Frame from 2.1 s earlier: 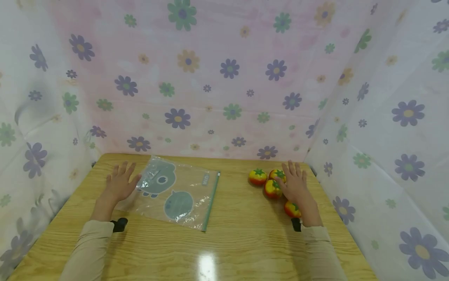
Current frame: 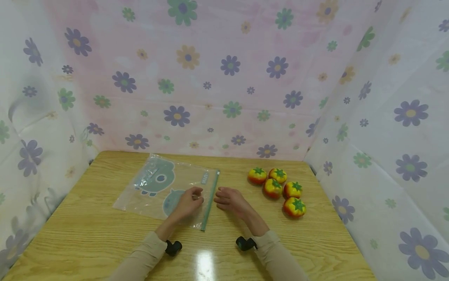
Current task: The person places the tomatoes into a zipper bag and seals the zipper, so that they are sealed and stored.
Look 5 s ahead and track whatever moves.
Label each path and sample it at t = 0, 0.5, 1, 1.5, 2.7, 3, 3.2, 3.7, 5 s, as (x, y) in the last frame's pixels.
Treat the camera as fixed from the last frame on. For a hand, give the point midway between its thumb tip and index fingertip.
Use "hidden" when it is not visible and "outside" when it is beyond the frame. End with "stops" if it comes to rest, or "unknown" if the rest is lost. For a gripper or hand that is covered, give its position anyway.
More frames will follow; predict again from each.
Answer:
left hand: (207, 195) (208, 196) (208, 199) (212, 197) (212, 194) (211, 192) (211, 192) (210, 191) (206, 186)
right hand: (223, 190) (222, 192) (217, 198) (213, 202) (212, 200) (212, 200) (211, 198) (213, 195) (216, 194)

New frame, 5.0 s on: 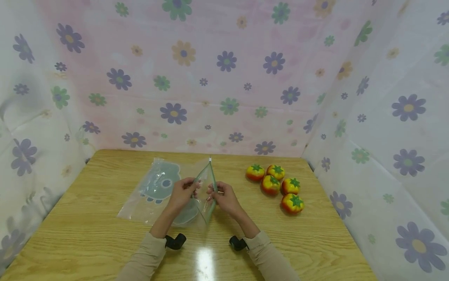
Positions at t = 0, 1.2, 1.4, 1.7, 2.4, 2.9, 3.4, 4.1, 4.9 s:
clear zipper bag with green dinosaur print: (168, 194) (176, 192) (176, 192) (177, 192) (177, 193) (176, 194) stops
left hand: (203, 183) (179, 174) (176, 174) (175, 175) (176, 174) (183, 177) (190, 178) stops

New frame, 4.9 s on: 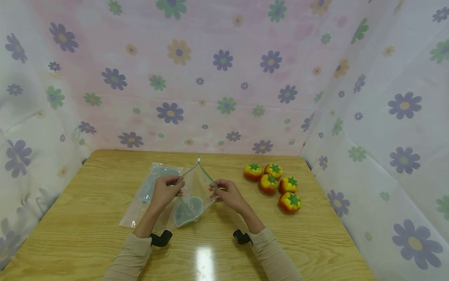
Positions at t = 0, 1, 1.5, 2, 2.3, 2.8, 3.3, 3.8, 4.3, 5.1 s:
red-yellow toy tomato: (253, 172) (253, 172) (253, 172) (253, 172) (253, 172) (253, 172) (252, 171) (246, 173) (243, 174) (241, 174)
left hand: (187, 180) (192, 182) (196, 183) stops
right hand: (215, 188) (213, 189) (218, 185) (232, 180) (244, 177) (257, 173) (258, 169) (254, 169) (249, 171) (246, 171)

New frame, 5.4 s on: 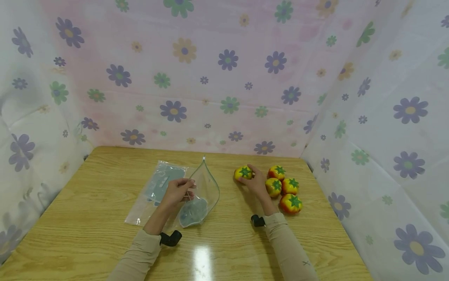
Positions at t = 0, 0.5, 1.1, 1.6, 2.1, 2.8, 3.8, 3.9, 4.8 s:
red-yellow toy tomato: (243, 174) (243, 175) (241, 178) (238, 179) (233, 175) (229, 172) (211, 185) (210, 186) (209, 191)
right hand: (248, 172) (247, 172) (245, 175) (242, 176) (238, 173) (235, 170) (217, 183) (215, 185) (215, 188)

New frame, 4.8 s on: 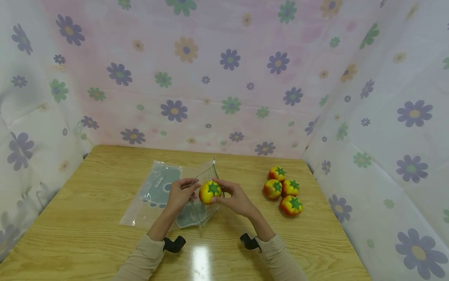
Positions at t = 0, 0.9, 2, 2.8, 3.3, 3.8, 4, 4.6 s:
red-yellow toy tomato: (210, 192) (209, 193) (209, 192) (205, 193) (206, 192) (204, 192) (202, 192) (199, 193)
right hand: (216, 189) (215, 190) (214, 190) (212, 192) (213, 191) (210, 191) (209, 191) (204, 193)

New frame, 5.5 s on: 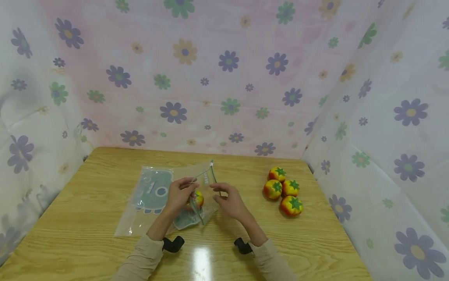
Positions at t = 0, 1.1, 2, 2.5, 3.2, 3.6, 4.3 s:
red-yellow toy tomato: (272, 190) (272, 186) (265, 188) (260, 189) (258, 188) (251, 186) (240, 192)
right hand: (216, 192) (271, 178) (272, 186) (265, 186) (262, 186) (258, 186) (247, 193)

